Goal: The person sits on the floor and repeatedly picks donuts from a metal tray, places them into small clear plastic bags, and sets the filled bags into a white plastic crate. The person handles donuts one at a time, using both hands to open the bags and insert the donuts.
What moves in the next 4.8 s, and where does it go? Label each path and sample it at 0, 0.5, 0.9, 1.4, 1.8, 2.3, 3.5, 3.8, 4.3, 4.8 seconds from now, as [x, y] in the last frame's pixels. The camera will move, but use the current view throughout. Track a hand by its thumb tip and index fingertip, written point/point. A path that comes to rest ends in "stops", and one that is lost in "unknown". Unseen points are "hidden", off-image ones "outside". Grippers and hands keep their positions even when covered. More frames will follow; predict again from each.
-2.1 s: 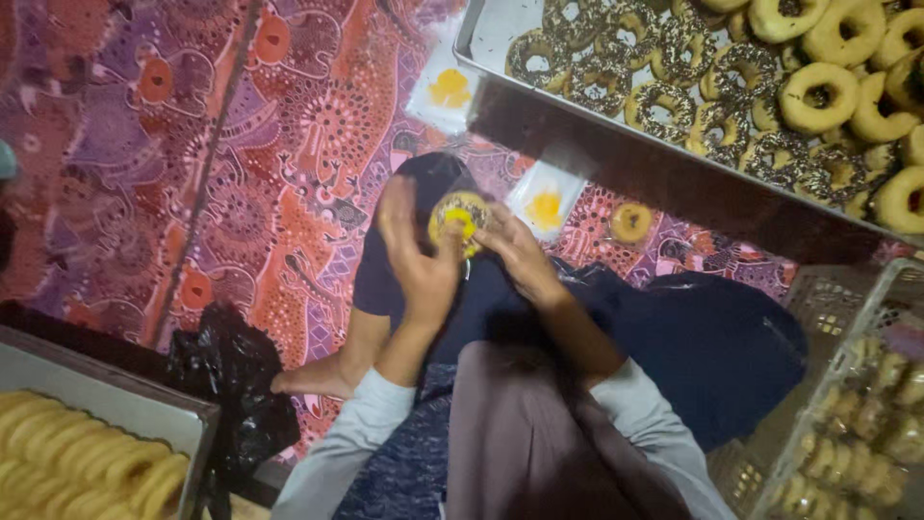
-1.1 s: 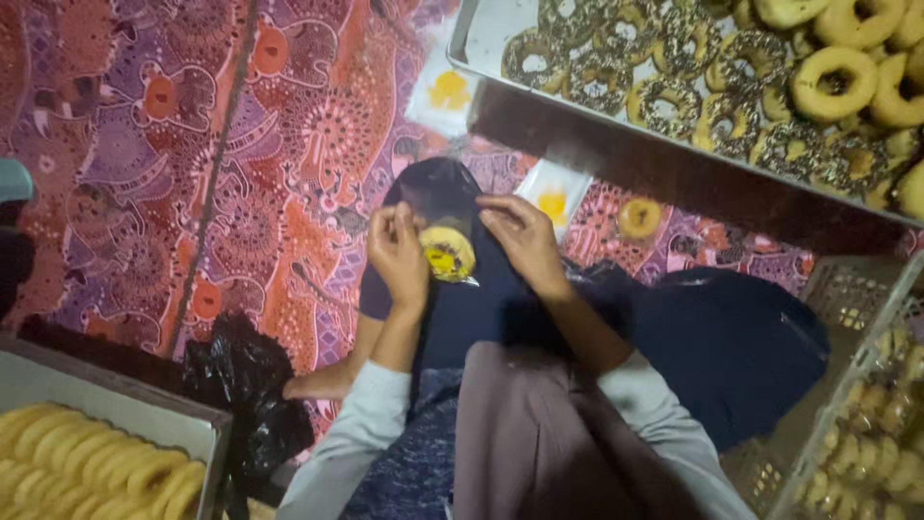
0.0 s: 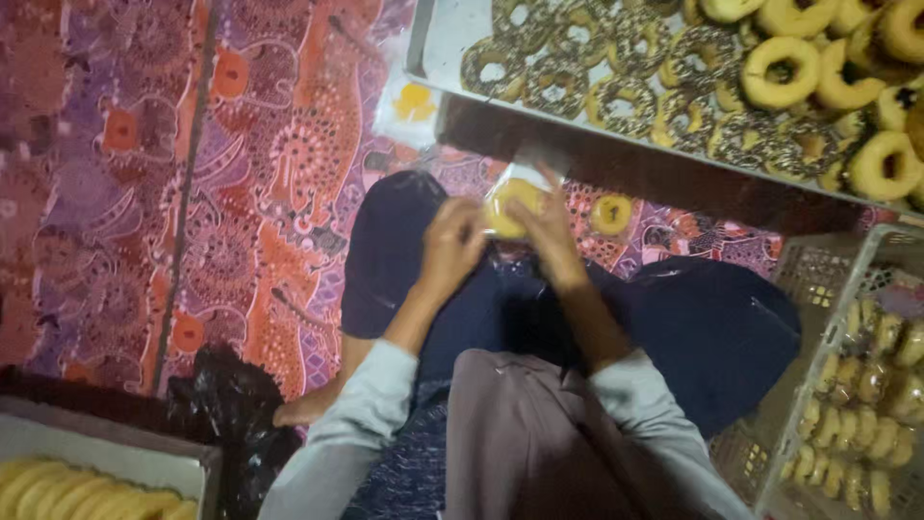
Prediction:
bagged sprinkle donut: [514, 208] [584, 210] [630, 211] stops
chocolate sprinkle donut: [780, 72] [780, 72] [780, 72] [780, 72] [783, 71] [609, 144] [431, 269] [442, 265] [457, 262] [429, 208]
clear plastic bag with yellow logo: hidden [531, 199] [560, 175] [661, 134] [608, 101] [612, 111] [421, 274] [428, 270] [446, 269] [423, 214]
left hand: [480, 225]/[476, 217] [529, 184]/[533, 172] [569, 168]/[558, 130] [658, 182]/[621, 123] [579, 54]/[602, 61] [546, 82]/[601, 63] [403, 228]/[415, 223] [418, 234]/[420, 223] [396, 234]/[385, 214] [402, 238]/[403, 251]
right hand: [515, 209]/[536, 174] [601, 169]/[625, 169] [591, 169]/[593, 159] [646, 197]/[662, 151] [764, 93]/[878, 5] [620, 175]/[680, 123] [426, 263]/[424, 255] [417, 244]/[402, 220] [446, 248]/[437, 227] [461, 213]/[466, 222]

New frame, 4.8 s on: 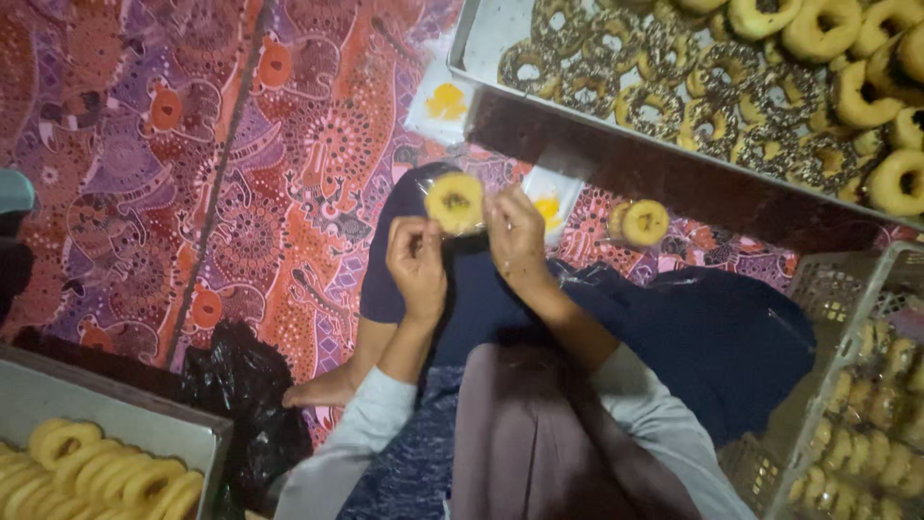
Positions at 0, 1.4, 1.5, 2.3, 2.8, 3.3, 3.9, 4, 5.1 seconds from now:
bagged donut: [621, 221] hidden hidden [702, 214] [687, 213] stops
chocolate sprinkle donut: [455, 204] [817, 293] [872, 322] hidden hidden hidden hidden hidden hidden
clear plastic bag with yellow logo: [455, 204] [787, 289] [839, 317] hidden hidden hidden hidden hidden hidden
white plastic crate: [855, 402] [855, 402] [855, 402] [855, 402] [855, 402] [847, 436] [920, 473] [917, 471] [872, 434]
left hand: [434, 225]/[433, 239] [746, 268]/[740, 266] [766, 272]/[760, 271] [678, 210]/[660, 204] [822, 267]/[810, 232] outside outside outside [901, 341]/outside
right hand: [492, 205]/[495, 215] [808, 291]/[793, 267] [854, 322]/[838, 295] [854, 287]/[837, 294] outside outside outside outside outside

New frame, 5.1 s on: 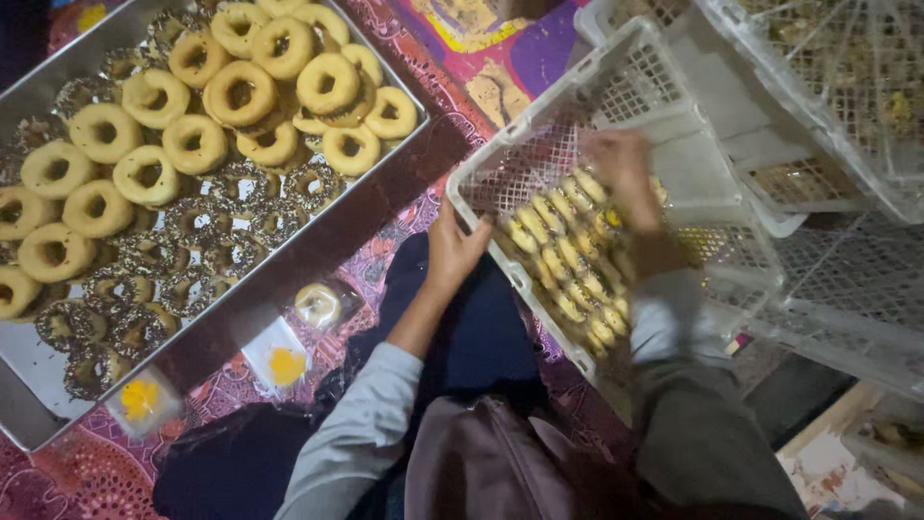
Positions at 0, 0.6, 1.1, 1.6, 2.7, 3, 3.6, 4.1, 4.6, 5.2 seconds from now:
bagged donut: [318, 305] [318, 305] [318, 305] [337, 303] hidden hidden hidden hidden hidden hidden
white plastic crate: [618, 217] [602, 211] [595, 224] stops
chocolate sprinkle donut: [240, 92] [240, 92] [240, 92] [240, 92] [240, 92] [240, 92] [240, 92] [236, 95] [206, 313] [187, 476]
clear plastic bag with yellow logo: hidden hidden hidden hidden [302, 369] [284, 361] [178, 374] [142, 319] [130, 342] [140, 504]
left hand: [483, 220]/[457, 175] [452, 204]/[426, 171] [293, 300]/[292, 308] [314, 289]/[324, 276] [276, 357]/[270, 353] [280, 359]/[276, 351] [211, 388]/[183, 392] [104, 324]/[109, 316] [99, 343]/[107, 309] outside/[117, 519]
right hand: [585, 148]/[582, 149] [502, 233]/[494, 229] [408, 236]/[397, 216] [330, 276]/[319, 268] [483, 171]/[481, 164] [316, 326]/[316, 298] [223, 385]/[191, 375] [227, 157]/[177, 87] [167, 378]/[137, 324] [169, 478]/[156, 456]

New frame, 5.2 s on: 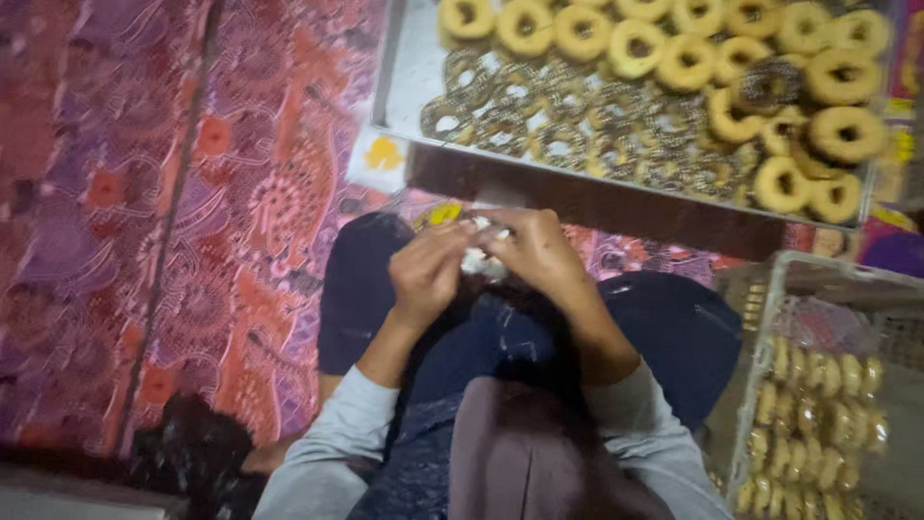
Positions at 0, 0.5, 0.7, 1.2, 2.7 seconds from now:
chocolate sprinkle donut: [481, 248] [401, 282] [400, 273] [400, 298] [497, 239]
clear plastic bag with yellow logo: [462, 234] [397, 277] [396, 267] [398, 294] [498, 230]
left hand: [462, 240]/[469, 230] [391, 263]/[396, 252] [365, 258]/[373, 249] [364, 264]/[376, 262] [492, 205]/[491, 198]
right hand: [482, 238]/[480, 215] [387, 262]/[373, 242] [463, 214]/[455, 199] [406, 265]/[398, 261] [525, 211]/[538, 189]

